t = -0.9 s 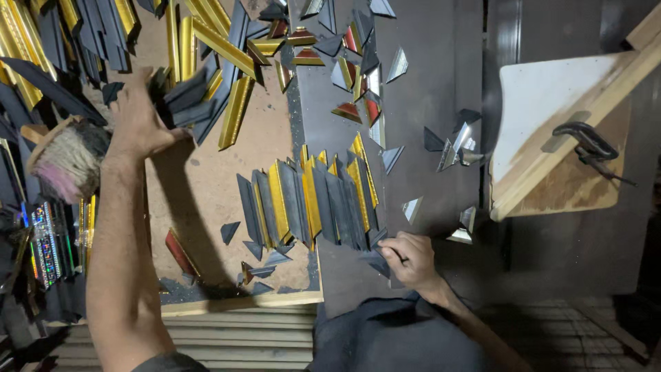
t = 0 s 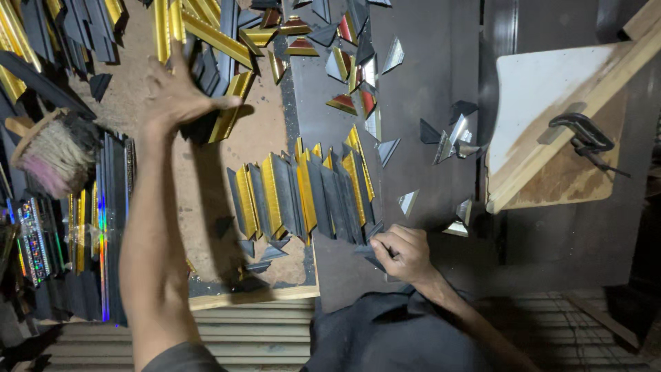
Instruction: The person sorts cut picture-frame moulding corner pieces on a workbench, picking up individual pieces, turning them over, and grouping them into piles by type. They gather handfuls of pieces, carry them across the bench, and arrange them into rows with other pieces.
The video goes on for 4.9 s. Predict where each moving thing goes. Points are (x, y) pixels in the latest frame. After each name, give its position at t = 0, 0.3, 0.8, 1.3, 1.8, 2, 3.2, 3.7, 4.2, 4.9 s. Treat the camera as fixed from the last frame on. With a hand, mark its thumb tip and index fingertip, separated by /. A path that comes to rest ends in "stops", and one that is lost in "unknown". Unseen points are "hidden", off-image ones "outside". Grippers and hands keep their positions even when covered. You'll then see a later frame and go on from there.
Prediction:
bunch of short gold and black moulding pieces: (210, 88) (221, 67) (204, 73) (323, 311) (279, 304) (265, 302) (245, 186) (235, 188) stops
small handful of gold moulding strips: hidden hidden (173, 33) (173, 33) (173, 33) (173, 33) (173, 33) (163, 17) (207, 14) outside
left hand: (249, 103)/(169, 32) (250, 96)/(191, 57) (222, 91)/(183, 65) (323, 291)/(303, 280) (309, 279)/(245, 277) (296, 261)/(232, 260) (234, 168)/(212, 161) (181, 13)/(162, 31) outside outside
right hand: (372, 239)/(376, 240) (372, 237)/(377, 239) (375, 230)/(378, 230) (338, 332)/(303, 279) (303, 313)/(262, 263) (291, 298)/(254, 233) (381, 255)/(379, 252) (378, 263)/(378, 257) stops

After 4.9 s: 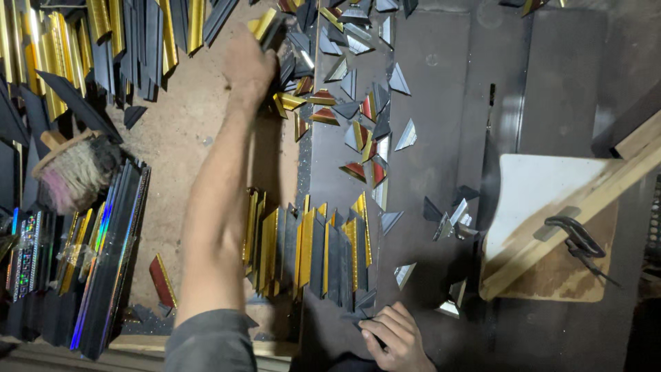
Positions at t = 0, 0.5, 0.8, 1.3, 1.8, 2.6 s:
bunch of long gold and black moulding strips: (157, 39) (166, 27) (168, 30) (171, 33) (130, 22) (370, 359)
left hand: (272, 42)/(242, 21) (200, 19)/outside (206, 18)/outside (200, 26)/(143, 2) outside outside/(384, 331)
right hand: (362, 328)/(364, 324) (360, 333)/(365, 329) (360, 335)/(365, 331) (361, 331)/(363, 327) (361, 327)/(362, 323) (390, 366)/(365, 341)

